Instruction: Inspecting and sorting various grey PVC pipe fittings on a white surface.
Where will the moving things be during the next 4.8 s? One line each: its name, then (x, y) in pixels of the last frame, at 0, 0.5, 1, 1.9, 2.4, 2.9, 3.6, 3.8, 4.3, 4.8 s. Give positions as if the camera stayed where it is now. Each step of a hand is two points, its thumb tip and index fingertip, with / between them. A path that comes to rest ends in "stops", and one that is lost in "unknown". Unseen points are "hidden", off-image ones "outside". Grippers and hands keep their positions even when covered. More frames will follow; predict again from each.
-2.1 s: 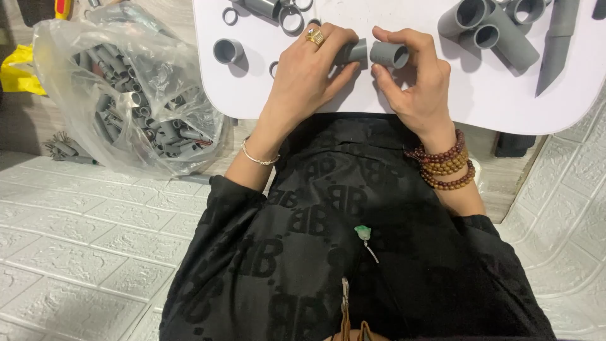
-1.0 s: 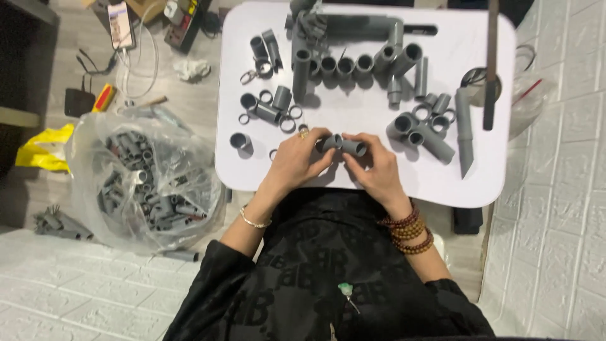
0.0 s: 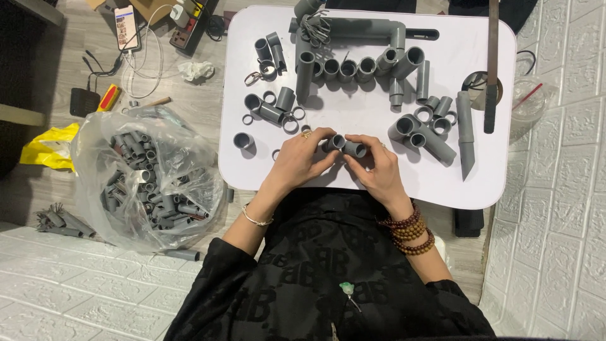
short grey PVC pipe: (332, 143) (335, 151) (329, 138) (333, 140) (323, 137) (321, 140) (307, 135) (308, 135) (305, 132) (304, 131)
short grey PVC pipe: (354, 149) (360, 151) (351, 154) (351, 153) (356, 155) (350, 158) (341, 151) (342, 152) (338, 154) (336, 154)
left hand: (335, 154)/(334, 135) (340, 157)/(340, 141) (333, 146)/(337, 126) (334, 150)/(334, 132) (328, 144)/(324, 122) (322, 147)/(329, 128) (308, 142)/(312, 122) (308, 142)/(312, 123) (307, 139)/(310, 120) (306, 137)/(307, 118)
right hand: (345, 155)/(352, 139) (348, 156)/(358, 143) (340, 159)/(351, 145) (343, 159)/(355, 143) (342, 155)/(350, 146) (337, 163)/(343, 151) (330, 155)/(333, 143) (331, 158)/(334, 145) (326, 160)/(331, 146) (325, 159)/(330, 147)

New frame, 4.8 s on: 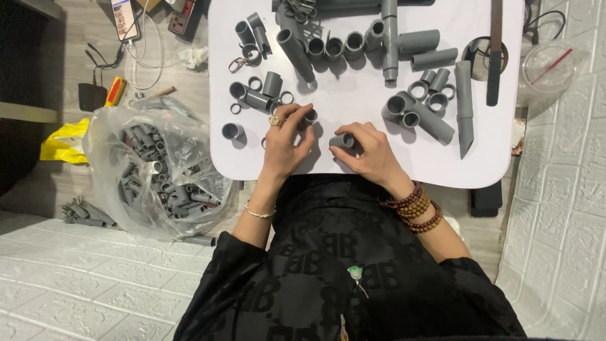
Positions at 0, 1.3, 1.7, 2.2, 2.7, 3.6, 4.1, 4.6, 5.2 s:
short grey PVC pipe: (308, 118) (317, 123) (315, 118) (328, 128) (327, 130) (310, 114) stops
short grey PVC pipe: (342, 141) (348, 133) (347, 131) (345, 128) (359, 133) (371, 124) stops
long grey PVC pipe: (295, 55) (295, 55) (295, 55) (295, 55) (295, 55) (295, 55) (295, 55) (296, 60) (275, 60)
left hand: (309, 124)/(310, 104) (319, 130)/(321, 110) (314, 124)/(317, 103) (330, 134)/(326, 119) (327, 138)/(328, 117) (313, 119)/(308, 95) (307, 60)/(279, 49) (305, 63)/(277, 39) (300, 63)/(275, 31)
right hand: (331, 147)/(335, 134) (336, 137)/(348, 123) (337, 137)/(347, 117) (339, 135)/(345, 120) (353, 138)/(363, 125) (366, 130)/(374, 114) stops

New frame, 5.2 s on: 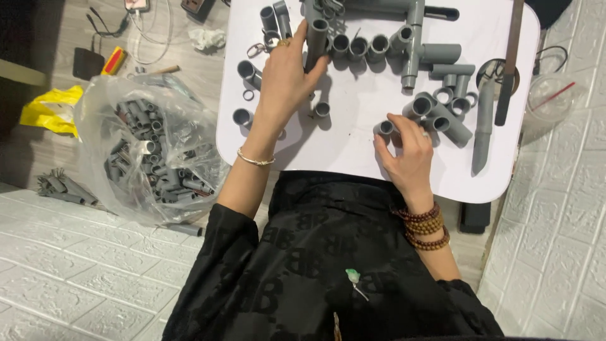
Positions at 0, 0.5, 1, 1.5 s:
long grey PVC pipe: (316, 45) (321, 45) (329, 43) (322, 46)

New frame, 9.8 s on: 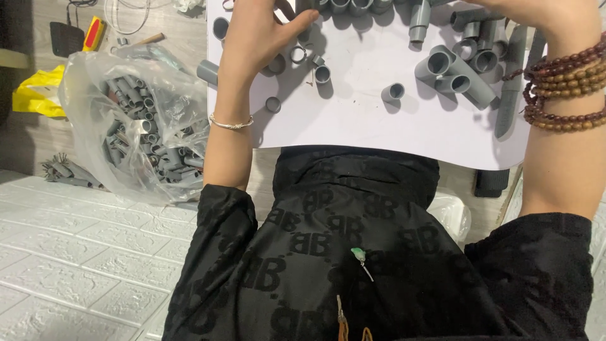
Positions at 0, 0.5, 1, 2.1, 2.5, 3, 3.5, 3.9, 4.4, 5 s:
short grey PVC pipe: (322, 74) (322, 74) (322, 74) (322, 74) (331, 85) (349, 89) (353, 89) (358, 89) stops
short grey PVC pipe: (393, 92) (393, 92) (393, 92) (393, 92) (416, 87) (400, 87) (397, 85) (394, 84) (396, 82) (391, 79)
left hand: (313, 14)/(296, 8) (314, 21)/(297, 11) (306, 35)/(285, 15) (325, 97)/(323, 67) (326, 97)/(325, 79) (344, 99)/(343, 83) (349, 99)/(350, 82) (354, 99)/(356, 83) (355, 98)/(360, 79) (355, 99)/(360, 79)

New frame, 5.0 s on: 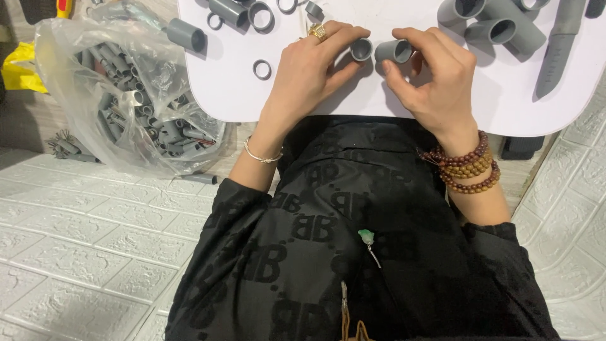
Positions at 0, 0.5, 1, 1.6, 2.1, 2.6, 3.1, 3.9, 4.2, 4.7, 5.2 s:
short grey PVC pipe: (360, 49) (357, 51) (354, 53) (355, 55) (354, 54) (352, 53) (344, 46) (344, 54) (345, 53) (339, 55) (338, 54)
short grey PVC pipe: (394, 51) (386, 57) (378, 56) (380, 54) (376, 54) (371, 57) (373, 58) (375, 60) (379, 60) (384, 63) (389, 66)
left hand: (359, 59)/(365, 33) (358, 62)/(362, 35) (364, 63)/(359, 40) (363, 62)/(366, 34) (363, 65)/(354, 44) (362, 64)/(353, 45) (360, 58)/(341, 40) (357, 61)/(366, 39) (355, 65)/(366, 29) (347, 64)/(352, 44) (343, 63)/(356, 38)
right hand: (383, 55)/(394, 37) (386, 68)/(410, 46) (385, 67)/(390, 40) (386, 63)/(395, 22) (383, 59)/(400, 25) (377, 62)/(396, 42) (380, 64)/(403, 44) (380, 61)/(399, 40) (376, 63)/(395, 43) (384, 67)/(401, 49) (386, 68)/(395, 54)

